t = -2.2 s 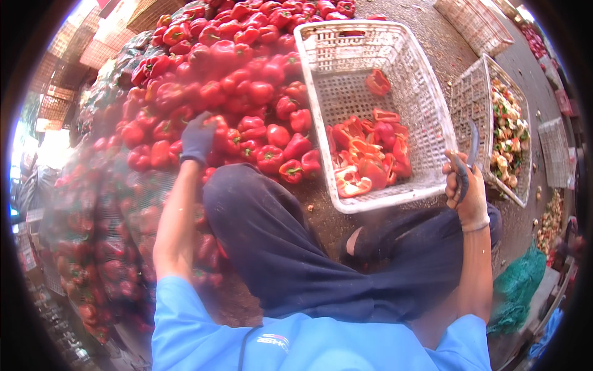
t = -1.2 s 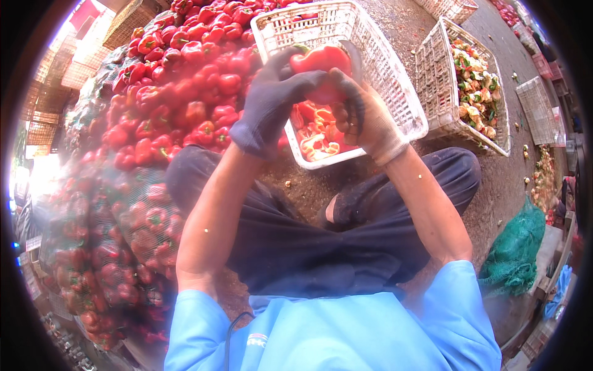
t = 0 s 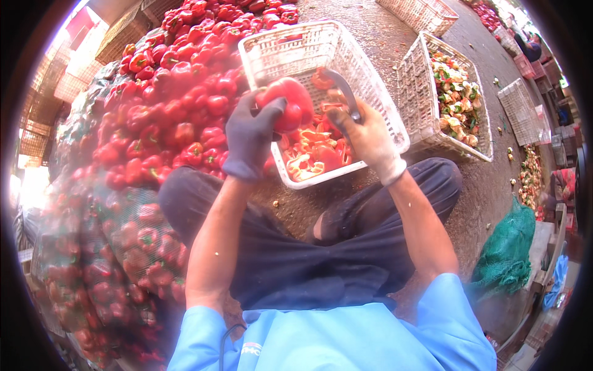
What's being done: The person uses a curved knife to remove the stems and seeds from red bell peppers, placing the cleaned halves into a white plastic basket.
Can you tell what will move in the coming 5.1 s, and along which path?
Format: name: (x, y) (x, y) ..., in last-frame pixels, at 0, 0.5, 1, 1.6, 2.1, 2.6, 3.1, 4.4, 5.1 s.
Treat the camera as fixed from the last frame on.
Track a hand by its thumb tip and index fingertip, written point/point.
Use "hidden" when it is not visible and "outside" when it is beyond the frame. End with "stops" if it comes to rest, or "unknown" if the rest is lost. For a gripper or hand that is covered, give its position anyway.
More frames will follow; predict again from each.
curved knife: (347, 92) (345, 79) (367, 94) (335, 93) (330, 102) (341, 100) (353, 109) (359, 101) (362, 98)
red bell pepper: (287, 105) (319, 122) (334, 131) (323, 123) (322, 130) (327, 128) (344, 131) (336, 134) (338, 130)
left hand: (280, 98)/(268, 91) (308, 121)/(302, 98) (342, 144)/(327, 102) (327, 137)/(318, 96) (328, 140)/(318, 111) (324, 140)/(325, 122) (322, 122)/(322, 114) (329, 125)/(340, 123) (329, 122)/(334, 113)
right hand: (324, 121)/(327, 103) (327, 108)/(321, 100) (336, 113)/(334, 106) (323, 128)/(328, 112) (318, 136)/(324, 130) (328, 120)/(323, 123) (340, 144)/(336, 133) (339, 132)/(332, 127) (339, 131)/(333, 125)

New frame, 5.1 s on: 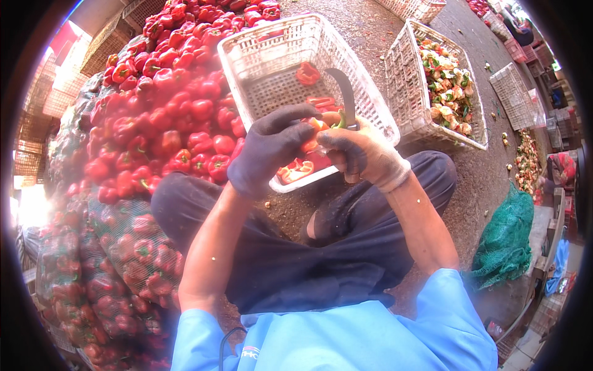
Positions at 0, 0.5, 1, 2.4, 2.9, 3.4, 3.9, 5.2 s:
curved knife: (347, 94) (358, 91) (461, 92) (355, 84) (343, 81) (275, 71) (311, 74) (287, 111)
red bell pepper: (322, 130) (319, 124) (434, 100) hidden hidden hidden hidden hidden
red bell pepper: (143, 180) (143, 180) (143, 180) (146, 175) (145, 157) (238, 113) (271, 102) (262, 105)
left hand: (311, 123)/(317, 112) (302, 117)/(304, 106) (300, 135)/(300, 121) (147, 182)/(146, 165) (144, 160)/(129, 143) (234, 87)/(222, 66) (270, 99)/(253, 80) (273, 107)/(248, 95)
right hand: (323, 132)/(318, 125) (323, 121)/(317, 114) (432, 98)/(428, 94) (341, 106)/(341, 106) (325, 102)/(323, 103) (256, 98)/(239, 105) (292, 100)/(284, 93) (291, 127)/(291, 105)

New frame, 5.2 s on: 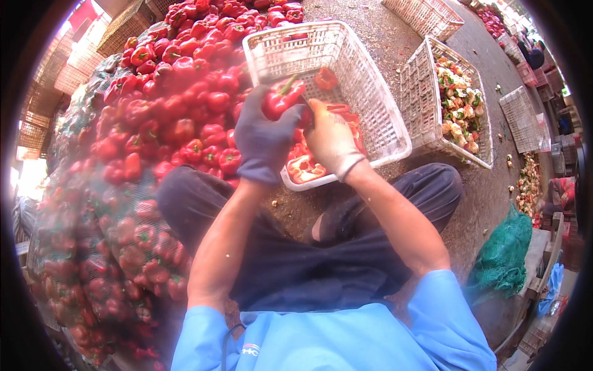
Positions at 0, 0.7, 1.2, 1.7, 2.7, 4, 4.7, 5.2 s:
curved knife: (307, 111) hidden hidden (324, 87) hidden (346, 86) (372, 86) (361, 89)
red bell pepper: (286, 102) (289, 114) (278, 104) (298, 114) (314, 131) (330, 128) (348, 120) (331, 133)
left hand: (297, 105)/(273, 90) (269, 94)/(276, 103) (249, 88)/(267, 93) (283, 98)/(289, 100) (314, 133)/(317, 112) (335, 151)/(327, 103) (333, 129)/(332, 123) (339, 129)/(335, 127)
right hand: (309, 128)/(311, 106) (307, 131)/(309, 113) (308, 130)/(308, 113) (302, 105)/(306, 90) (347, 89)/(336, 93) (333, 133)/(326, 115) (350, 102)/(344, 106) (341, 106)/(334, 102)

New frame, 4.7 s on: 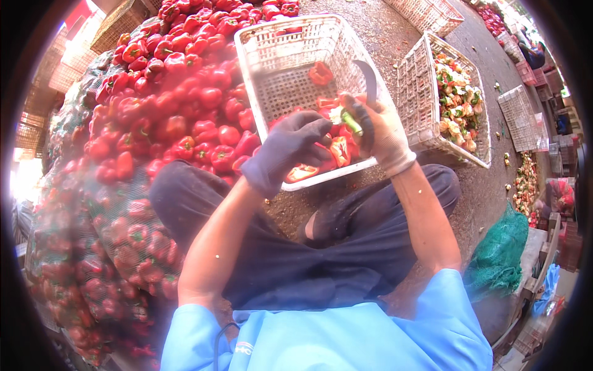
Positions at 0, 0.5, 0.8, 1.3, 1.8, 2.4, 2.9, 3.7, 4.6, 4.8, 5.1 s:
curved knife: (370, 83) (358, 86) (362, 92) (376, 102) (493, 101) (438, 97) (366, 100) (334, 82) (318, 118) (311, 114) (309, 129)
red bell pepper: (344, 119) (325, 132) (328, 131) (346, 137) (480, 113) hidden hidden hidden hidden hidden hidden
red bell pepper: (157, 169) (157, 169) (157, 169) (157, 169) (162, 165) (167, 161) (152, 164) (285, 114) (289, 117) (286, 113) (279, 105)
left hand: (328, 127)/(327, 121) (333, 128)/(330, 125) (323, 119)/(319, 132) (340, 114)/(349, 135) (163, 95)/(170, 90) (167, 174)/(161, 152) (151, 161)/(145, 151) (285, 123)/(284, 91) (303, 118)/(273, 96) (304, 117)/(267, 96) (279, 97)/(257, 90)
right hand: (345, 100)/(339, 104) (336, 104)/(329, 99) (340, 104)/(337, 102) (348, 135)/(345, 119) (483, 101)/(475, 100) (404, 97)/(398, 93) (345, 115)/(340, 116) (312, 103)/(308, 99) (322, 146)/(326, 108) (312, 136)/(325, 99) (309, 144)/(312, 111)

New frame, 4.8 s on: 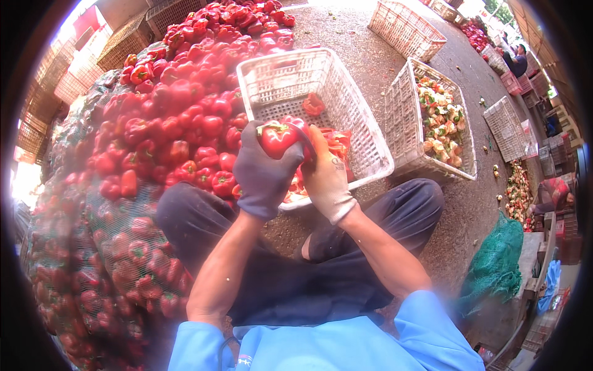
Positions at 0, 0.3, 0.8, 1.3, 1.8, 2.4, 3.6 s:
curved knife: (304, 140) (302, 154) (320, 116) (315, 116) (309, 128) (321, 123) (342, 118)
red bell pepper: (283, 138) (276, 132) (283, 140) (297, 154) (301, 155) (305, 160) (320, 167)
left hand: (298, 141)/(266, 124) (277, 125)/(257, 119) (281, 132)/(270, 129) (293, 145)/(287, 135) (298, 146)/(291, 134) (299, 152)/(294, 136) (336, 190)/(335, 155)
right hand: (305, 160)/(316, 127) (303, 168)/(305, 139) (306, 135)/(309, 123) (307, 142)/(303, 133) (316, 145)/(307, 137) (323, 141)/(310, 135) (321, 131)/(320, 133)

